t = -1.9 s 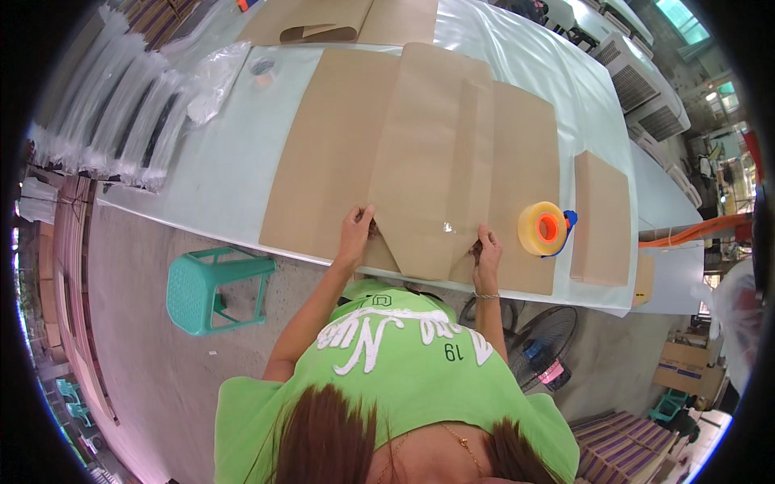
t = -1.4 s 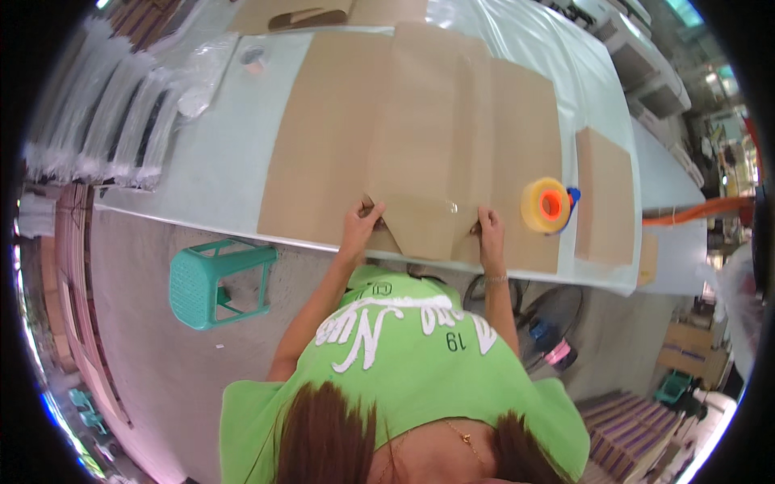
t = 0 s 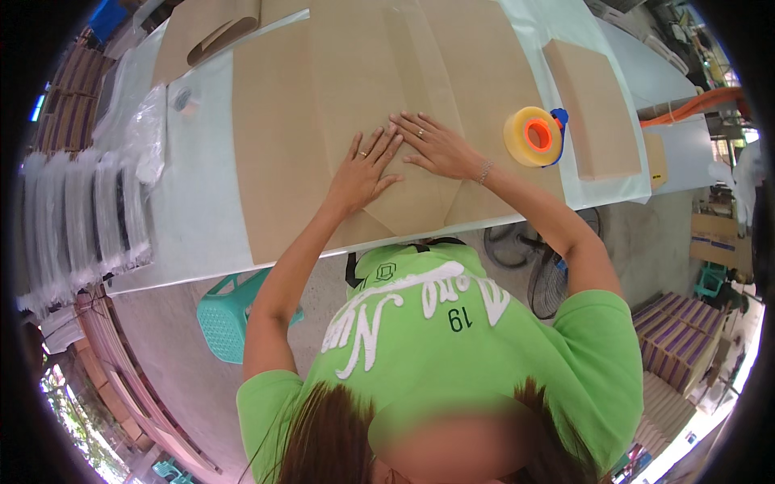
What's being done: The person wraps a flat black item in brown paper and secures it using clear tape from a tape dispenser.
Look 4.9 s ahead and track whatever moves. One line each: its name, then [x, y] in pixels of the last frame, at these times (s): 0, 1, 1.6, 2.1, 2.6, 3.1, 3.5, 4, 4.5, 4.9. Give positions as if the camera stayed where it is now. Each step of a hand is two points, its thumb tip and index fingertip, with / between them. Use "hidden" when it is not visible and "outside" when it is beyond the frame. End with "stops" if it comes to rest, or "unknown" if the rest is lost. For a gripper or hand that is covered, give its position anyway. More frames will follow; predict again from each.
left hand: [401, 176]/[397, 135] [409, 177]/[401, 132] [401, 184]/[397, 139] [366, 187]/[339, 154] [394, 176]/[402, 135] [396, 176]/[408, 140] [381, 216]/[390, 191] [395, 229]/[403, 195] [385, 206]/[395, 191] [382, 191]/[380, 184]
right hand: [406, 159]/[395, 123] [441, 173]/[427, 125] [413, 177]/[397, 128] [422, 177]/[395, 134] [428, 175]/[402, 135] [427, 174]/[408, 130] [424, 175]/[407, 131] [425, 173]/[407, 131] [430, 167]/[405, 131] [444, 159]/[419, 129]

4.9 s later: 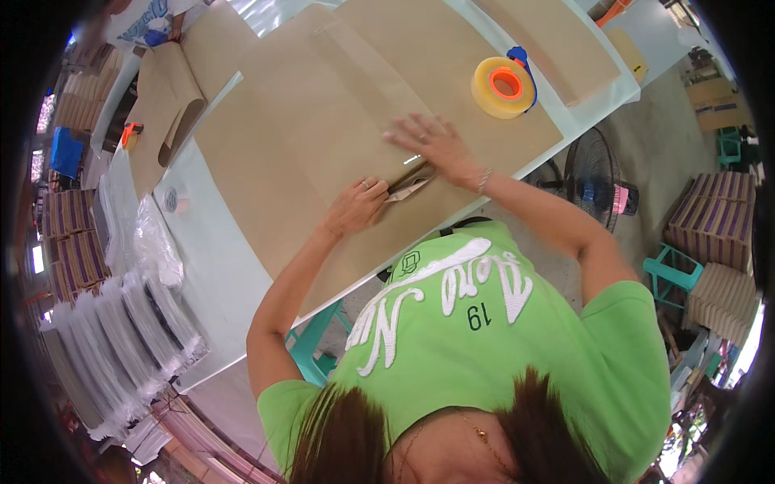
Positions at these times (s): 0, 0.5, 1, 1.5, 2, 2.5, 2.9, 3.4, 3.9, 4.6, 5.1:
brown paper-wrapped package: [339, 103] [339, 99] [339, 98] [338, 101] [338, 101] [336, 106] [338, 107] [338, 112] [340, 114] [343, 121] [345, 120]
left hand: [384, 204]/[380, 199] [386, 205]/[381, 201] [386, 202]/[382, 198] [388, 203]/[383, 198] [387, 198]/[382, 194] [387, 196]/[380, 192] [387, 196]/[375, 196] [374, 220]/[352, 189] [365, 206]/[353, 188] [384, 166]/[377, 168] [385, 167]/[379, 169]
right hand: [428, 148]/[390, 133] [448, 148]/[407, 124] [446, 148]/[409, 125] [442, 151]/[408, 125] [455, 146]/[417, 129] [408, 177]/[404, 166] [397, 176]/[399, 165] [388, 166]/[392, 160] [387, 164]/[392, 161] [445, 156]/[424, 132] [441, 152]/[425, 133]

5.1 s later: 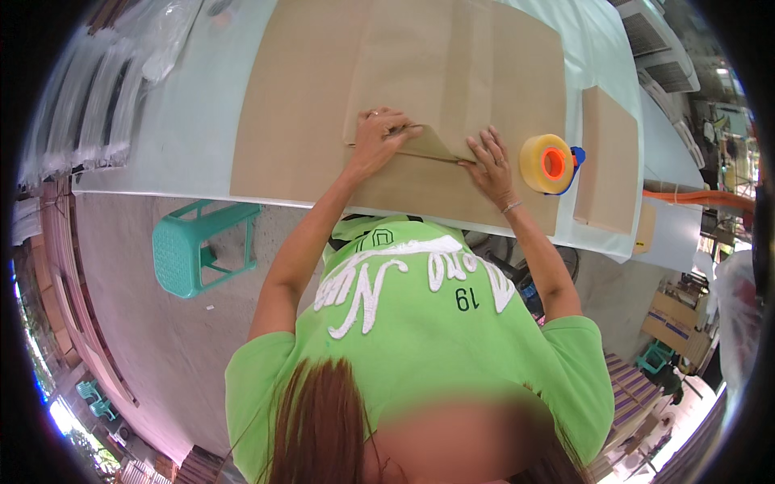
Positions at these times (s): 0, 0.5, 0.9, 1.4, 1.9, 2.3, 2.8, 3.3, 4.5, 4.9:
brown paper-wrapped package: [424, 73] [428, 71] [426, 70] [430, 67] [427, 68] [423, 72] [419, 70] [424, 70] [425, 71] [447, 76]
left hand: [420, 133]/[411, 130] [423, 133]/[412, 128] [422, 133]/[413, 126] [421, 128]/[413, 126] [405, 168]/[419, 141] [409, 176]/[423, 133] [404, 167]/[424, 129] [391, 152]/[417, 130] [406, 135]/[361, 145] [401, 117]/[356, 142]
right hand: [461, 164]/[468, 139] [457, 160]/[465, 140] [455, 159]/[460, 145] [427, 139]/[438, 131] [427, 134]/[436, 130] [428, 124]/[439, 120] [434, 156]/[434, 129] [426, 155]/[429, 129] [431, 158]/[424, 130] [450, 157]/[440, 123]

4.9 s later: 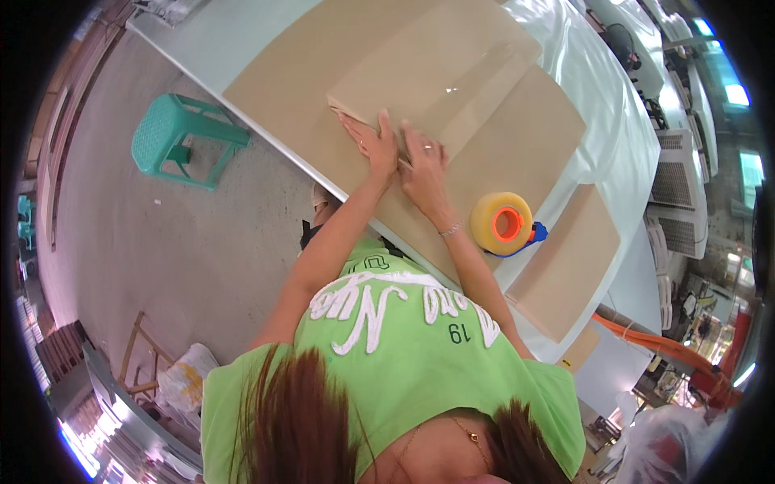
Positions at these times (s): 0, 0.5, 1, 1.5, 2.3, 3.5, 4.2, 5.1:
brown paper-wrapped package: [438, 94] [432, 84] [426, 85] [411, 78] [427, 80] stops
blue and orange tape dispenser with clear tape: [506, 225] [505, 219] [512, 217] [468, 93] [374, 77] [390, 87] [393, 90] [408, 98]
right hand: [402, 165]/[407, 129] [507, 240]/[519, 239] [499, 238]/[516, 225] [472, 89]/[487, 53] [324, 79]/[335, 69] [344, 83]/[348, 75] [352, 84]/[355, 74] [364, 91]/[366, 85]

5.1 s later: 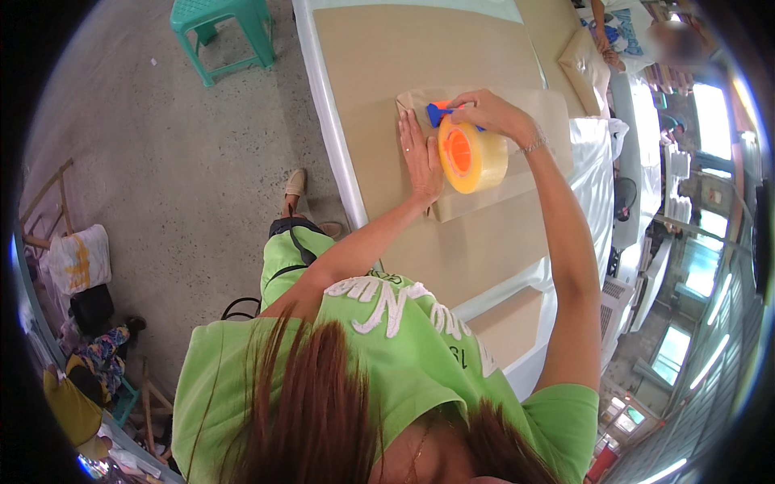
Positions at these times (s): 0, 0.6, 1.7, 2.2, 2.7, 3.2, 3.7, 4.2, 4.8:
blue and orange tape dispenser with clear tape: [467, 146] [471, 166] [477, 236] [477, 251] [470, 258] [487, 273] [484, 188] [456, 74] [483, 258]
left hand: [431, 137]/[409, 111] [433, 139]/[409, 112] [432, 139]/[407, 112] [429, 137]/[403, 110] [427, 137]/[403, 110] [430, 137]/[406, 110] [428, 138]/[404, 114] [429, 137]/[404, 115] [435, 145]/[430, 130]
right hand: [452, 117]/[449, 111] [461, 142]/[462, 128] [474, 232]/[474, 209] [473, 260]/[477, 232] [466, 258]/[467, 235] [486, 253]/[476, 236] [480, 199]/[499, 177] [454, 85]/[470, 58] [484, 269]/[501, 241]

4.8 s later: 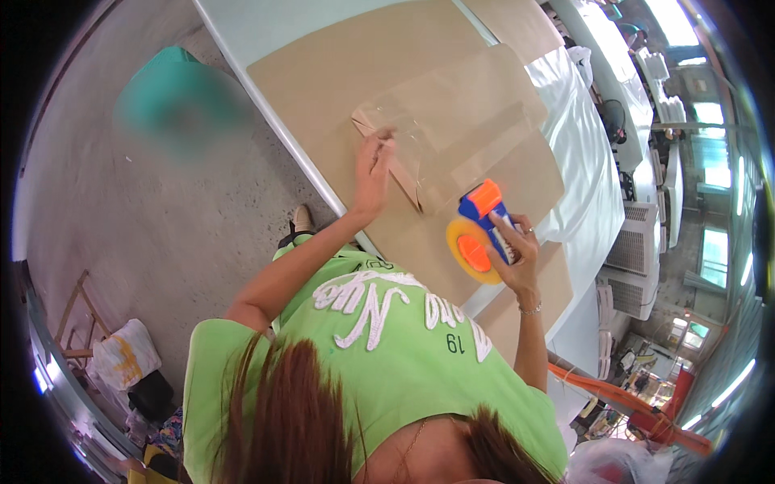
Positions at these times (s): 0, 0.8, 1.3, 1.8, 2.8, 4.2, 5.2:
blue and orange tape dispenser with clear tape: [481, 235] [439, 223] [430, 208] [438, 188] [440, 187] [463, 227] [478, 236]
left hand: [398, 146]/[391, 133] [408, 179]/[417, 193] [406, 165]/[407, 173] [371, 81]/[368, 90] [373, 102]/[366, 104] [413, 137]/[429, 119] [429, 201]/[447, 181]
right hand: [486, 245]/[492, 213] [445, 251]/[428, 219] [430, 248]/[424, 201] [433, 199]/[434, 164] [422, 176]/[422, 158] [459, 231]/[453, 206] [458, 221]/[452, 210]

